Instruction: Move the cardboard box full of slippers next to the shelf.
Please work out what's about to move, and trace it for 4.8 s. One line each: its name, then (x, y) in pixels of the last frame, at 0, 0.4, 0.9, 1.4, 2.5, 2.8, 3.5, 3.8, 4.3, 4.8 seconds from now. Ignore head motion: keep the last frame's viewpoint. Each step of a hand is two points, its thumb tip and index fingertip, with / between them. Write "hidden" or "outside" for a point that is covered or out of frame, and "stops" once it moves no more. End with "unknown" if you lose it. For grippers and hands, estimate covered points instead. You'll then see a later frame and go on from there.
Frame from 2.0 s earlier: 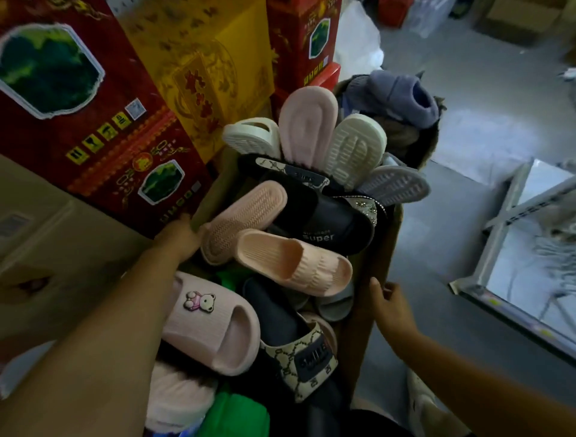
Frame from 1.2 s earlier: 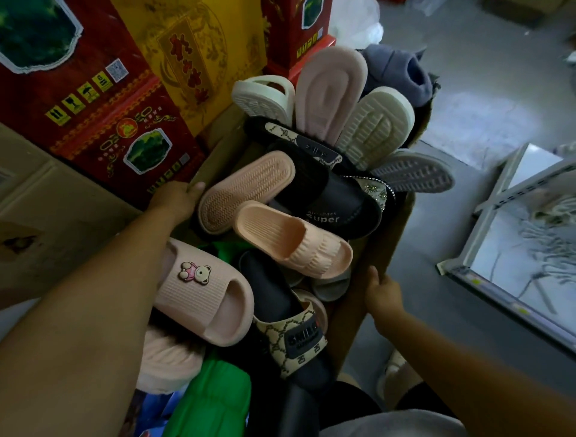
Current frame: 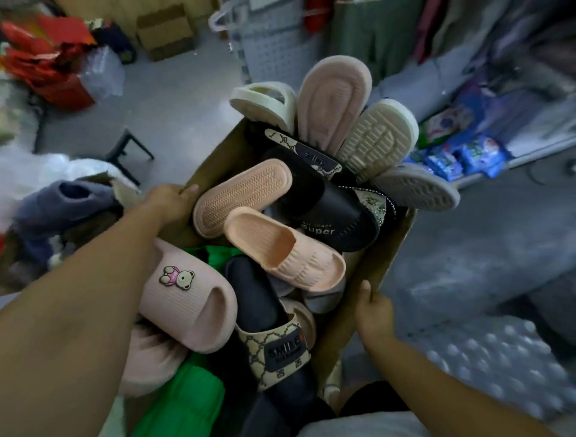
cardboard box of pink, black and green slides: (270, 266) (335, 215) (401, 194) (511, 172) outside outside outside outside outside outside
left hand: (197, 185)/(189, 197) (305, 127)/(289, 137) (397, 114)/(378, 126) (514, 88)/(484, 99) outside outside outside outside outside outside
right hand: (367, 281)/(355, 306) (421, 266)/(402, 279) (475, 262)/(448, 267) outside/(552, 255) outside outside outside outside outside outside

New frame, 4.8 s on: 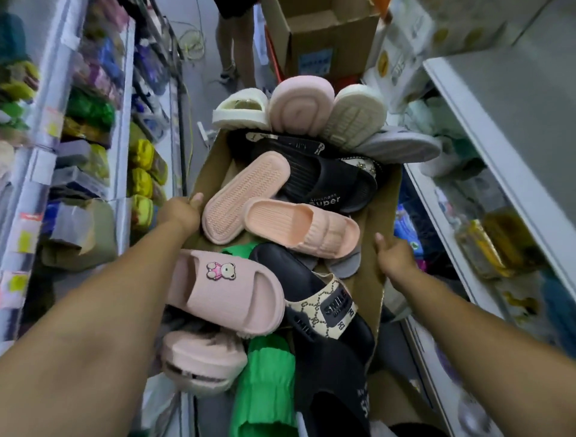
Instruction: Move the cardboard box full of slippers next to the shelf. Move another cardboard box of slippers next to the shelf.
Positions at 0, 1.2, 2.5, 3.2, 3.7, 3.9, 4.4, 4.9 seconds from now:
cardboard box of pink, black and green slides: (288, 248) (396, 284) (382, 292) (376, 283) (378, 279) stops
left hand: (199, 194)/(192, 211) (327, 281)/(326, 295) (318, 288)/(322, 303) (323, 283)/(317, 291) (337, 281)/(318, 268) (337, 279)/(323, 257) (396, 365)/(395, 313) outside
right hand: (378, 235)/(379, 245) (449, 239)/(458, 241) (434, 259)/(434, 267) (420, 259)/(430, 257) (427, 274)/(440, 257) (431, 289)/(452, 266) outside/(566, 435) outside

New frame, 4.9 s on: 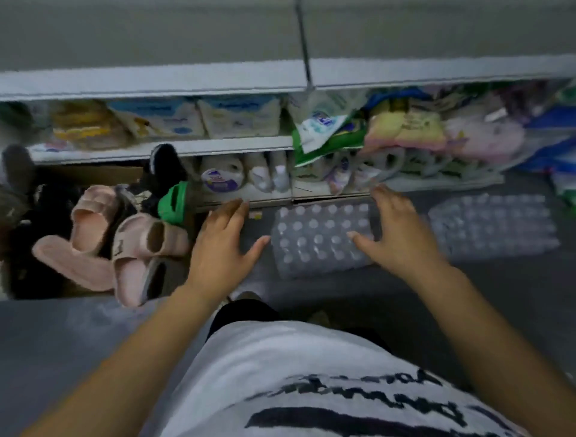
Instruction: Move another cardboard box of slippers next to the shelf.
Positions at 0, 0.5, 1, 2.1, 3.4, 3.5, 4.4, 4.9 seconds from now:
left hand: (267, 235)/(244, 203) (457, 220)/(448, 184) outside outside outside outside outside outside
right hand: (349, 233)/(373, 188) (501, 269)/(554, 247) outside outside outside outside outside outside

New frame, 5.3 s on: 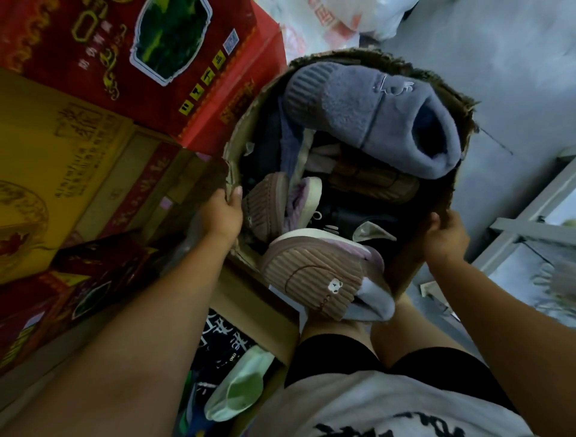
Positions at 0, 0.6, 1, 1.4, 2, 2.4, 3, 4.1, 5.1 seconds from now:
worn cardboard box of plush slippers: (347, 185) (341, 188) (347, 205) (375, 185) (445, 252) (478, 291) (441, 341) outside outside
left hand: (237, 185)/(227, 194) (238, 158)/(237, 168) (242, 181)/(242, 198) (252, 148)/(253, 165) (312, 232)/(302, 273) (357, 280)/(346, 308) (337, 306)/(331, 311) outside outside
right hand: (438, 215)/(437, 214) (433, 210)/(425, 219) (454, 230)/(444, 240) (514, 232)/(498, 249) outside outside outside outside outside

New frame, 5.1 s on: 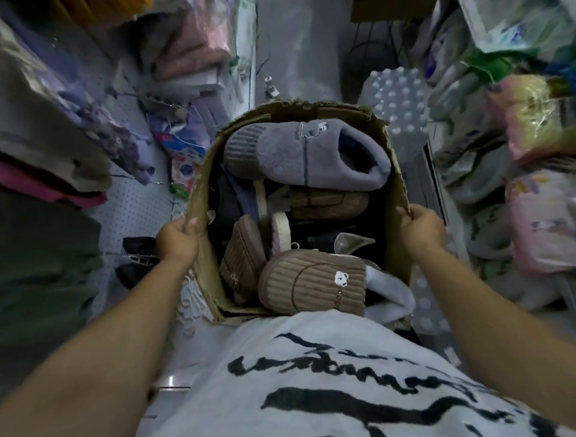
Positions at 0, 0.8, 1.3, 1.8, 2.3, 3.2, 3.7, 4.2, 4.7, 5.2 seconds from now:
worn cardboard box of plush slippers: (301, 216) (330, 123) (379, 88) (374, 71) (390, 82) (398, 88) (403, 86) stops
left hand: (194, 220)/(195, 230) (245, 96)/(248, 112) (313, 11)/(307, 25) (319, 7)/(316, 16) (343, 31)/(340, 39) (363, 46)/(359, 53) (386, 27)/(364, 28) outside (414, 5)/outside (457, 140)/(488, 130)
right hand: (402, 207)/(398, 220) (425, 89)/(427, 96) (466, 69)/(465, 81) (461, 38)/(461, 44) (476, 36)/(476, 46) (474, 53)/(470, 57) (470, 43)/(482, 35) (457, 19)/(498, 1) (452, 56)/(510, 53) (431, 211)/(494, 243)

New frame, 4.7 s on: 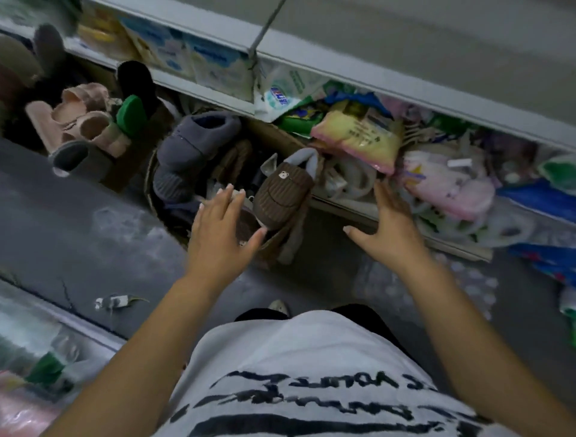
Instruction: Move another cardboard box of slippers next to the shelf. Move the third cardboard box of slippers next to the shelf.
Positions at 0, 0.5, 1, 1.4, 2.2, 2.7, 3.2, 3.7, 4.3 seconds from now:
left hand: (262, 228)/(241, 191) (483, 309)/(469, 262) outside outside outside outside outside outside outside
right hand: (345, 224)/(380, 179) (536, 372)/outside outside outside outside outside outside outside outside

